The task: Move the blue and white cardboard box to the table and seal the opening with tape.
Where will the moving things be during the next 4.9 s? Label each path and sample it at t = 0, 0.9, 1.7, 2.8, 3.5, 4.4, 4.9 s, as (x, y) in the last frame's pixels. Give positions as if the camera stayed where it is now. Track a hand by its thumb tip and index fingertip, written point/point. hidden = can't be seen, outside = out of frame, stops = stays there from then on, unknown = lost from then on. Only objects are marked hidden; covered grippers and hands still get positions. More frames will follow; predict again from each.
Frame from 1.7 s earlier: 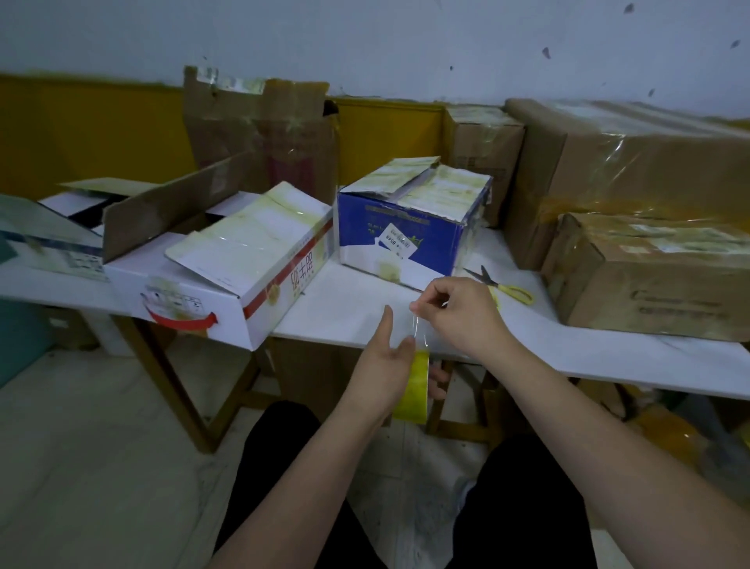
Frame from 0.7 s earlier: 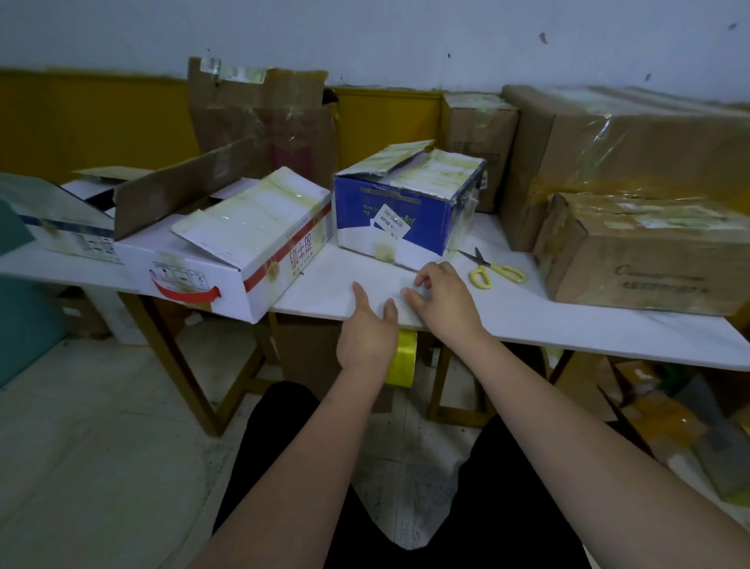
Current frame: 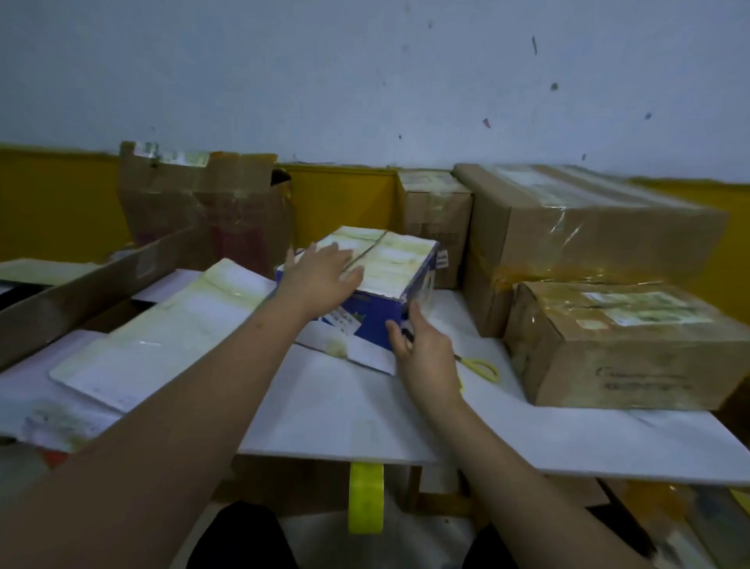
yellow tape roll: (366, 497) (366, 497) (366, 497) (361, 517) (360, 502) (352, 233) (337, 234)
left hand: (360, 267)/(351, 250) (342, 294)/(335, 254) (352, 292)/(330, 259) (379, 457)/(375, 468) (371, 434)/(381, 419) (363, 227)/(356, 218) (347, 223)/(341, 226)
right hand: (394, 318)/(409, 296) (407, 298)/(417, 258) (381, 288)/(391, 273) (382, 469)/(371, 482) (381, 407)/(379, 411) (359, 224)/(355, 224) (355, 218)/(360, 230)

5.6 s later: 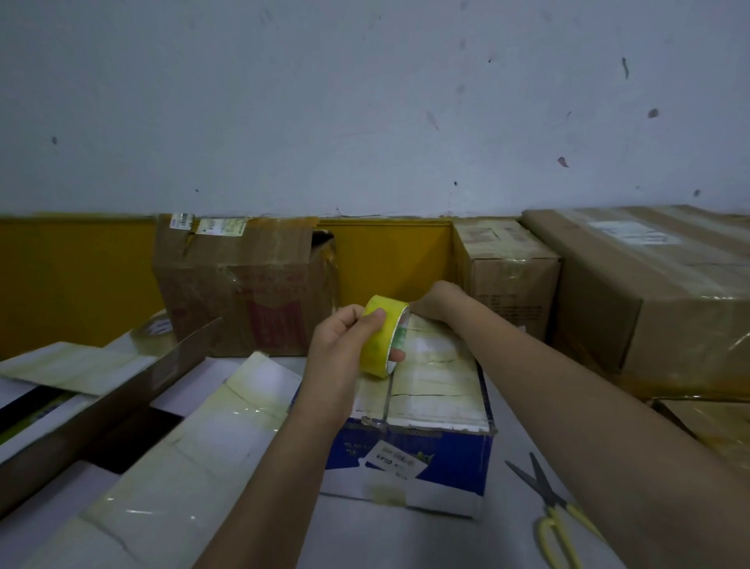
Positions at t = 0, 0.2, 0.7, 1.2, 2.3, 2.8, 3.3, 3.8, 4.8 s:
blue and white cardboard box: (404, 417) (404, 417) (406, 401) (400, 401) (405, 417) stops
yellow tape roll: (383, 336) (381, 334) (376, 440) (390, 527) (395, 518) (411, 518) (411, 511) (412, 520) (398, 526)
yellow-handled scissors: (555, 508) (555, 508) (555, 508) (555, 508) (555, 508) (582, 535) (495, 543) (453, 488) (456, 491)
left hand: (380, 312)/(385, 328) (378, 305)/(399, 316) (378, 376)/(403, 410) (389, 461)/(411, 481) (394, 463)/(379, 452) (409, 460)/(396, 454) (408, 454)/(406, 449) (407, 464)/(412, 459) (411, 475)/(398, 467)
right hand: (391, 308)/(419, 309) (393, 288)/(402, 299) (380, 310)/(384, 314) (385, 314)/(386, 306) (511, 435)/(518, 413) (575, 551)/outside outside/(493, 556) (437, 506)/(464, 515) (455, 493)/(453, 508)

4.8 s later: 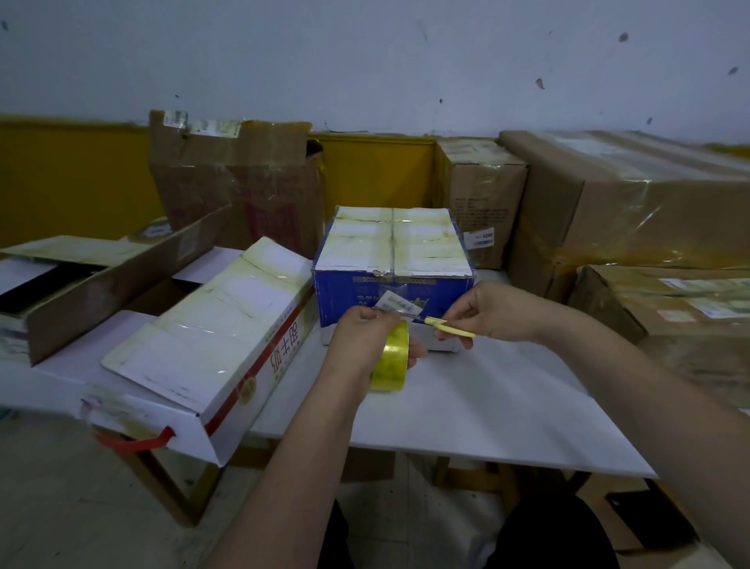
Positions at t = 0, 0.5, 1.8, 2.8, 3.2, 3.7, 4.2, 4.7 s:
blue and white cardboard box: (394, 273) (394, 273) (394, 273) (394, 273) (394, 273) (400, 279) (399, 277) (400, 255)
yellow tape roll: (390, 355) (382, 360) (355, 442) (347, 480) stops
yellow-handled scissors: (436, 324) (452, 337) (483, 386) stops
left hand: (403, 314)/(392, 313) (385, 322)/(387, 322) (370, 402)/(350, 358) (331, 413)/(269, 382) (374, 261)/(369, 237) (374, 251)/(356, 233) (365, 251)/(348, 241) (361, 212)/(318, 213)
right hand: (435, 324)/(433, 336) (457, 365)/(453, 358) (344, 370)/(364, 363) (356, 390)/(366, 372) (423, 261)/(421, 252) (404, 288)/(407, 259) (418, 249)/(438, 232) (431, 245)/(467, 235)

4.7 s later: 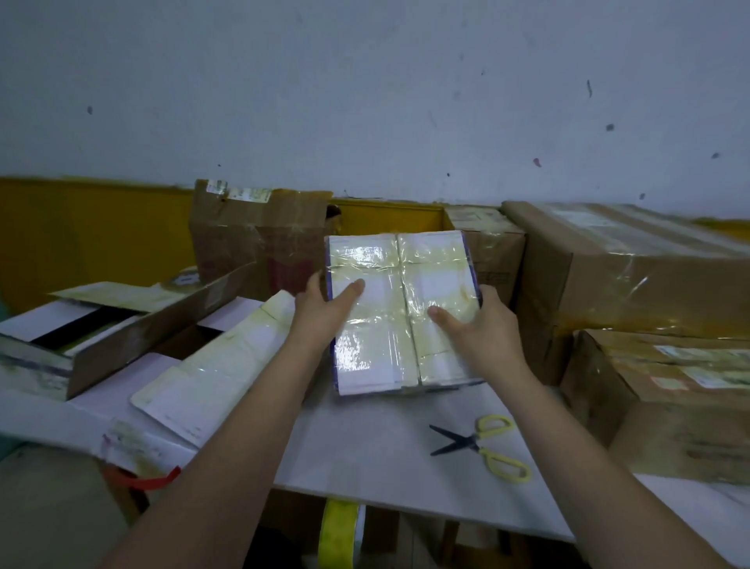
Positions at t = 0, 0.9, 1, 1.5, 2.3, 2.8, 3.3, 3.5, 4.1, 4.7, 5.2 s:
blue and white cardboard box: (403, 312) (411, 314) (411, 314) (406, 336) (407, 337) (407, 337) (407, 337) (407, 337) (407, 337) (396, 336) (447, 341)
yellow tape roll: (341, 535) (341, 535) (341, 535) (341, 535) (334, 553) (338, 468) (386, 303) (324, 296) (302, 306) (299, 303) (361, 315)
left hand: (369, 273)/(332, 271) (367, 288)/(355, 275) (371, 293)/(356, 283) (361, 322)/(352, 315) (350, 499)/(351, 506) (382, 403)/(393, 429) (429, 262)/(420, 247) (378, 268)/(373, 256) (361, 292)/(319, 298) (358, 301)/(313, 302) (398, 288)/(367, 312)
right hand: (431, 304)/(466, 295) (453, 358)/(454, 333) (453, 356)/(452, 332) (454, 315)/(465, 325) (409, 433)/(399, 436) (379, 392)/(383, 405) (473, 269)/(473, 284) (497, 288)/(499, 295) (472, 312)/(477, 319) (413, 316)/(434, 309) (487, 316)/(478, 302)

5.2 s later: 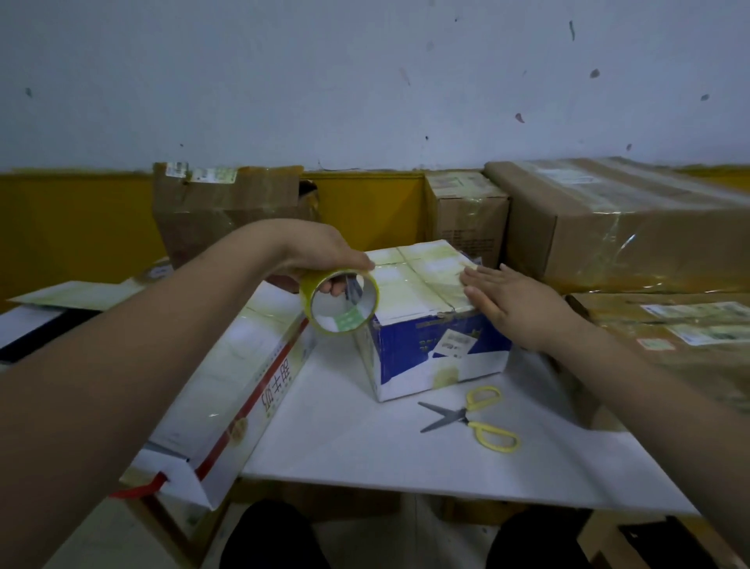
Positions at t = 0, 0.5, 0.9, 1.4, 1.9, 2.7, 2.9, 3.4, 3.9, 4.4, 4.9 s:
blue and white cardboard box: (431, 317) (422, 317) (426, 316) (424, 320) (405, 302) (429, 301) (427, 301) (393, 301) (443, 295) (452, 296) (445, 294)
yellow tape roll: (340, 298) (338, 356) (340, 348) (345, 345) (386, 216) (349, 249) (353, 301) (338, 260) (371, 265) (391, 318) (378, 308)
left hand: (375, 268)/(345, 294) (365, 315)/(350, 343) (352, 298)/(338, 327) (365, 346)/(367, 339) (368, 228)/(376, 236) (325, 225)/(350, 214) (331, 286)/(348, 241) (345, 274)/(334, 250) (352, 277)/(360, 262) (385, 329)/(386, 323) (376, 319)/(372, 307)
right hand: (470, 289)/(461, 274) (430, 308)/(425, 279) (460, 281)/(474, 272) (482, 286)/(482, 296) (463, 240)/(442, 254) (476, 231)/(474, 254) (477, 233)/(471, 257) (471, 294)/(459, 293) (522, 220)/(509, 212) (441, 238)/(477, 221) (417, 252)/(438, 248)

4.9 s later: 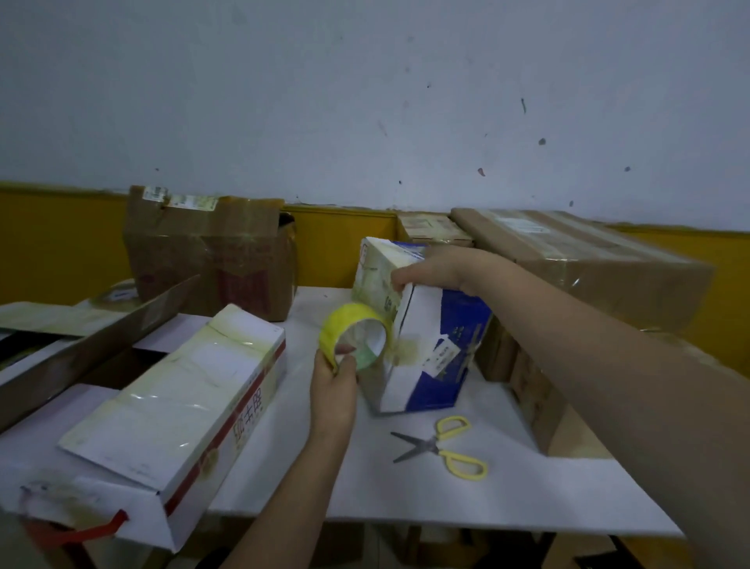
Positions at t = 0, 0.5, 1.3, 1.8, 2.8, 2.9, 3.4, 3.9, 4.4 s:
blue and white cardboard box: (420, 326) (402, 342) (405, 344) (397, 335) (387, 333) (387, 333) (399, 322) (391, 341) (382, 354)
yellow tape roll: (355, 338) (399, 289) (320, 355) (319, 322) (342, 273) (321, 302) (336, 331) (350, 292) (385, 300)
left hand: (353, 349)/(350, 337) (387, 295)/(379, 304) (325, 350)/(326, 341) (332, 334)/(319, 329) (326, 269)/(329, 252) (309, 285)/(309, 277) (325, 342)/(325, 318) (335, 307)/(338, 299) (377, 299)/(366, 310)
right hand: (395, 286)/(413, 283) (440, 286)/(433, 300) (437, 298)/(448, 324) (435, 304)/(432, 326) (424, 267)/(425, 294) (425, 267)/(427, 293) (450, 274)/(440, 294) (432, 267)/(420, 298) (432, 308)/(429, 323)

